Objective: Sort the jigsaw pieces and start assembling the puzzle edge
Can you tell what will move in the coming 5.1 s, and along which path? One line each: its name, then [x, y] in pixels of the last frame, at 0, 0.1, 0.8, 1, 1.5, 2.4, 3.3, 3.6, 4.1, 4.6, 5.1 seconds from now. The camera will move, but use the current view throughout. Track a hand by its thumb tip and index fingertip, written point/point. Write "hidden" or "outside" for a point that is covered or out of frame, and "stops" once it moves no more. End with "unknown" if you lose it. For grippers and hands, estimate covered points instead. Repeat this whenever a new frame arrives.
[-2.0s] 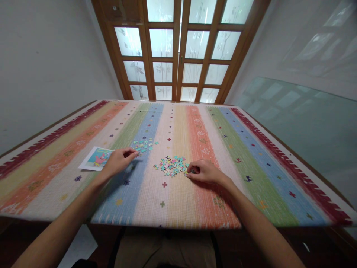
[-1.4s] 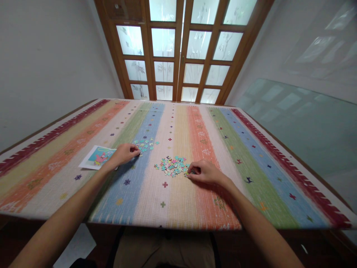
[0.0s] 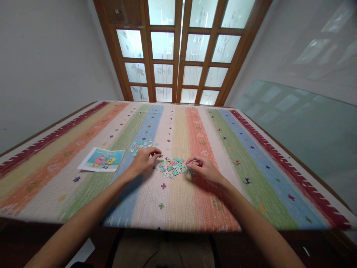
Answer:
yellowish jigsaw piece: [161, 156] [153, 153] hidden hidden hidden hidden hidden hidden hidden hidden hidden
dark-patterned jigsaw piece: hidden hidden hidden hidden hidden hidden hidden hidden [157, 175] [129, 148] [131, 145]
left hand: [160, 156]/[162, 157] [152, 152]/[154, 153] [143, 158]/[147, 158] [143, 157]/[146, 157] [137, 154]/[142, 149] [143, 157]/[148, 150] [167, 176]/[168, 176] [165, 175]/[167, 178] [155, 175]/[159, 172] [131, 150]/[129, 148] [130, 146]/[131, 147]

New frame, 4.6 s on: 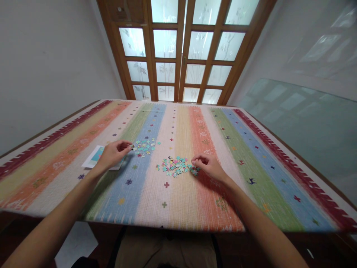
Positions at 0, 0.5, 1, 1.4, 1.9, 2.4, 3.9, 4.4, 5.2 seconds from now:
left hand: [134, 148]/[132, 147] [132, 145]/[134, 145] [133, 145]/[135, 145] [144, 147]/[146, 147] [157, 166]/[160, 162] [163, 170]/[169, 168] [167, 180]/[168, 179] [168, 173]/[170, 170] [162, 171]/[164, 167]
right hand: [192, 162]/[192, 165] [192, 162]/[192, 165] [192, 162]/[192, 165] [192, 161]/[192, 164] [192, 162]/[192, 164] [191, 166]/[190, 167] [190, 168]/[188, 170] stops

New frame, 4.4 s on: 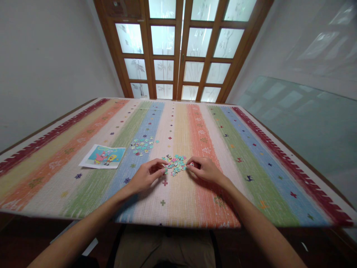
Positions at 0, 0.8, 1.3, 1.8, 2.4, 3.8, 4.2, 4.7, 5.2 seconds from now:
light teal jigsaw piece: [165, 168] [163, 167] [144, 136] [144, 136] [144, 136] hidden hidden hidden hidden
left hand: [166, 172]/[168, 168] [160, 169]/[163, 166] [145, 136]/[144, 136] [146, 135]/[144, 135] [146, 137]/[145, 137] [164, 171]/[168, 170] [171, 169]/[172, 168] [168, 174]/[169, 175] [167, 176]/[172, 174]

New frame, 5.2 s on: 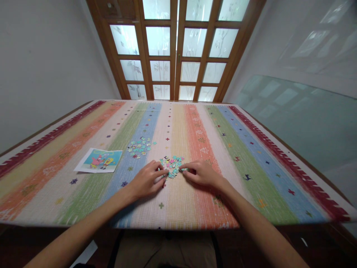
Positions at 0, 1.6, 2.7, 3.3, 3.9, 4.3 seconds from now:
pale jigsaw piece: hidden hidden [181, 171] [179, 172] [148, 159] [135, 141]
left hand: [165, 178]/[170, 176] [173, 179]/[175, 178] [178, 175]/[182, 175] [177, 175]/[177, 175] [148, 160]/[148, 158] [137, 141]/[135, 141]

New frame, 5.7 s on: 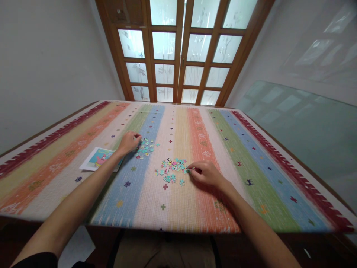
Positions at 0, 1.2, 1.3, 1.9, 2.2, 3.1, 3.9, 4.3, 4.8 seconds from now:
white patterned jigsaw piece: hidden hidden hidden hidden hidden hidden [156, 165] [139, 157] hidden
left hand: [142, 138]/[142, 140] [167, 162]/[171, 162] [167, 161]/[172, 160] [164, 165]/[172, 169] [166, 167]/[175, 169] [180, 171]/[174, 172] [159, 166]/[158, 163] [138, 160]/[138, 156] [151, 157]/[151, 156]
right hand: [192, 171]/[187, 173] [191, 172]/[187, 174] [191, 172]/[187, 174] [191, 174]/[185, 175] [192, 177]/[187, 179] stops

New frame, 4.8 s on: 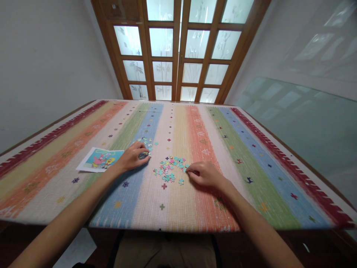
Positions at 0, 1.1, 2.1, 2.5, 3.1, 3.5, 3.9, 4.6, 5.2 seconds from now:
teal and white jigsaw piece: hidden hidden hidden hidden [170, 161] [158, 148] [156, 149] stops
left hand: [149, 156]/[150, 155] [172, 165]/[174, 165] [176, 168]/[176, 168] [176, 170]/[175, 169] [171, 165]/[173, 163] [161, 152]/[159, 147] [156, 150]/[156, 149] [175, 164]/[177, 162] [178, 170]/[177, 171]
right hand: [191, 174]/[188, 177] [188, 172]/[181, 169] [188, 172]/[186, 172] [188, 171]/[188, 173] [189, 171]/[189, 175] [189, 171]/[189, 175] [190, 171]/[190, 175] [189, 170]/[189, 173] [190, 169]/[190, 172]

